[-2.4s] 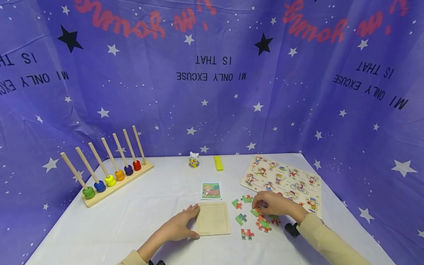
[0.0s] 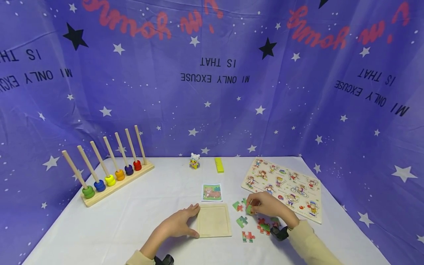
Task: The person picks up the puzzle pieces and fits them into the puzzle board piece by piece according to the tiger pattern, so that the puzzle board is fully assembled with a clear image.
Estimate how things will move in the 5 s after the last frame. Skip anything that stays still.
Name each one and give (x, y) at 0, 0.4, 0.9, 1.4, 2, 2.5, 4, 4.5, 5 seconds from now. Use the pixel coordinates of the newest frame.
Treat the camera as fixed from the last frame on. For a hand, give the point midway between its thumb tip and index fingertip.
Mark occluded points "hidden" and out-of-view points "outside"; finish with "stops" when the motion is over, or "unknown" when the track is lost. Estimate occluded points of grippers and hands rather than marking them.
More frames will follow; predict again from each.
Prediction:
green and orange corner puzzle piece: (250, 210) (237, 210) (217, 212) (208, 211) (204, 211) stops
right hand: (248, 210) (235, 211) (216, 212) (206, 211) (204, 210) (205, 213) (224, 207) (244, 200) (249, 203)

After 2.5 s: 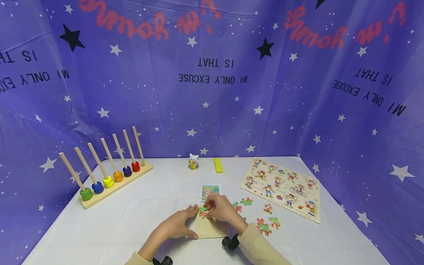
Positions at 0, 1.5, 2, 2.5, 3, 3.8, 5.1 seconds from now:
green edge puzzle piece: (246, 202) (246, 202) (246, 202) (247, 203) (247, 203) (244, 200) (224, 206)
right hand: (204, 214) (223, 208) (243, 201) (248, 204) (247, 204) (241, 197) (221, 207)

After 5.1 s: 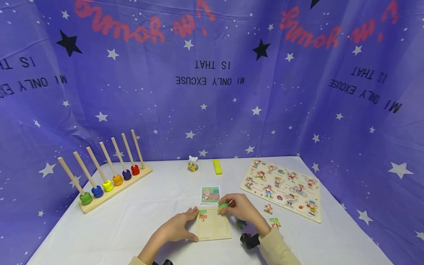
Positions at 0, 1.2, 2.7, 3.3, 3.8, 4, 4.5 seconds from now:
green edge puzzle piece: (223, 207) (210, 210) stops
right hand: (220, 208) (208, 212) (215, 215) (235, 220) (241, 223) (241, 224) (241, 218)

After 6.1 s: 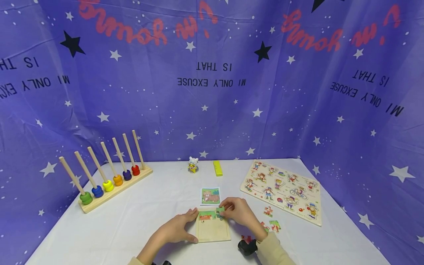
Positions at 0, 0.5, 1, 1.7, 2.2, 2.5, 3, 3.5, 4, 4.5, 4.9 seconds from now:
right hand: (219, 212) (218, 216) (221, 213) (220, 218) (225, 214) (232, 210) (246, 202) (263, 212) (266, 212) (267, 213) (264, 210)

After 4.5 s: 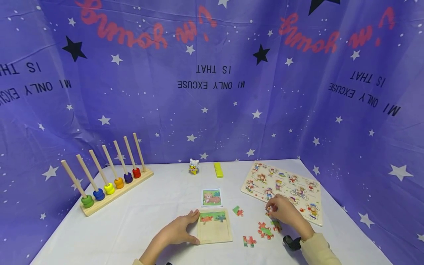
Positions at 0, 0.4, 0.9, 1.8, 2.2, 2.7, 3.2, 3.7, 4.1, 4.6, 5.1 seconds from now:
tiger face puzzle piece: (270, 211) (266, 212) (250, 211) (219, 218) (209, 222) (206, 222) (205, 223) stops
right hand: (268, 213) (265, 210) (247, 210) (218, 217) (209, 220) (205, 222) (205, 222) (206, 225) (206, 225) (204, 228) (202, 229)

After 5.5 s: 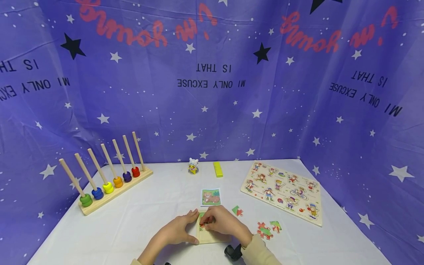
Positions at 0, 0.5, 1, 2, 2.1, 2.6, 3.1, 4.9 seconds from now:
right hand: (200, 228) (202, 227) (220, 223) (257, 235) (257, 236) (261, 236) (261, 231) (256, 228)

